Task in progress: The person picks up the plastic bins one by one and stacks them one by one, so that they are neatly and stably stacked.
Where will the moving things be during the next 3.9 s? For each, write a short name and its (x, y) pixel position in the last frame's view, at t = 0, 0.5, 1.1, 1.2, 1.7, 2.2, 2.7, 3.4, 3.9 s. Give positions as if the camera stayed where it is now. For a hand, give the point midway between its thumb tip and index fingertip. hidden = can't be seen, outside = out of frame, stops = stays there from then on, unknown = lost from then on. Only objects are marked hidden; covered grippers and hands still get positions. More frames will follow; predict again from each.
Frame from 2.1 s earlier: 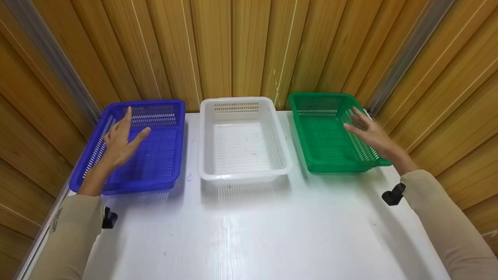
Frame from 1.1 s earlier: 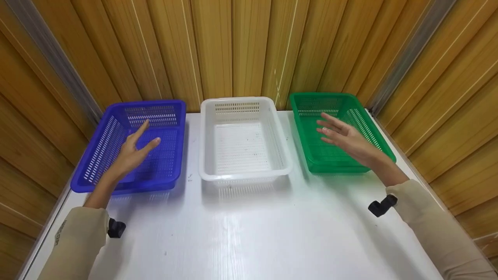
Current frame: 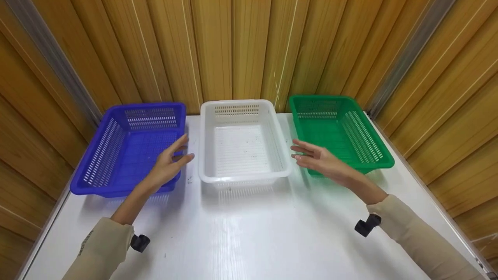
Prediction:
white plastic basket: (241, 142) (241, 142) (241, 143) (242, 142) (241, 142) (242, 138) (241, 131) (236, 121) (235, 121)
left hand: (194, 147) (208, 158) (208, 164) (208, 164) (207, 166) (206, 162) (202, 154) (195, 143) (191, 142)
right hand: (299, 152) (295, 155) (290, 160) (289, 162) (287, 161) (289, 157) (290, 150) (288, 143) (286, 142)

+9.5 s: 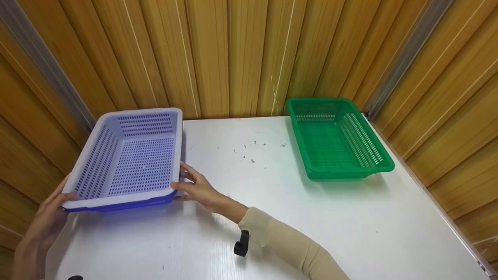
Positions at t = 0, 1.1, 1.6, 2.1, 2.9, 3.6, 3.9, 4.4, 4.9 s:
white plastic basket: (132, 159) (133, 160) (133, 159) (130, 160) (145, 153) stops
blue plastic basket: (123, 205) (127, 206) (127, 205) (122, 207) (140, 201) (135, 200) (132, 200) stops
right hand: (179, 175) (178, 177) (177, 177) (178, 177) (197, 171) stops

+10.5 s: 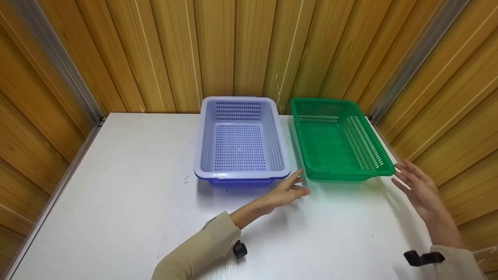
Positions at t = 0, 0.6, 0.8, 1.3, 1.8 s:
left hand: (310, 182) (317, 177) (317, 175) (313, 163) (312, 158)
right hand: (406, 168) (389, 168) (389, 169) (391, 162) (389, 164)

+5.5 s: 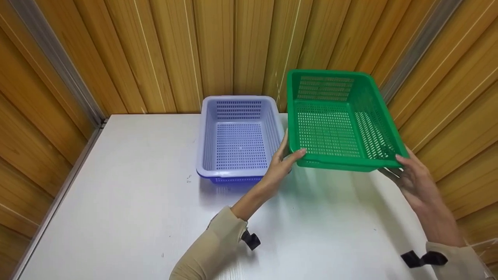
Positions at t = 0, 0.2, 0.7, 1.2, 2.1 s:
green plastic basket: (340, 121) (336, 120) (325, 118) (317, 117) (295, 113)
left hand: (299, 139) (295, 139) (284, 136) (275, 137) (256, 135)

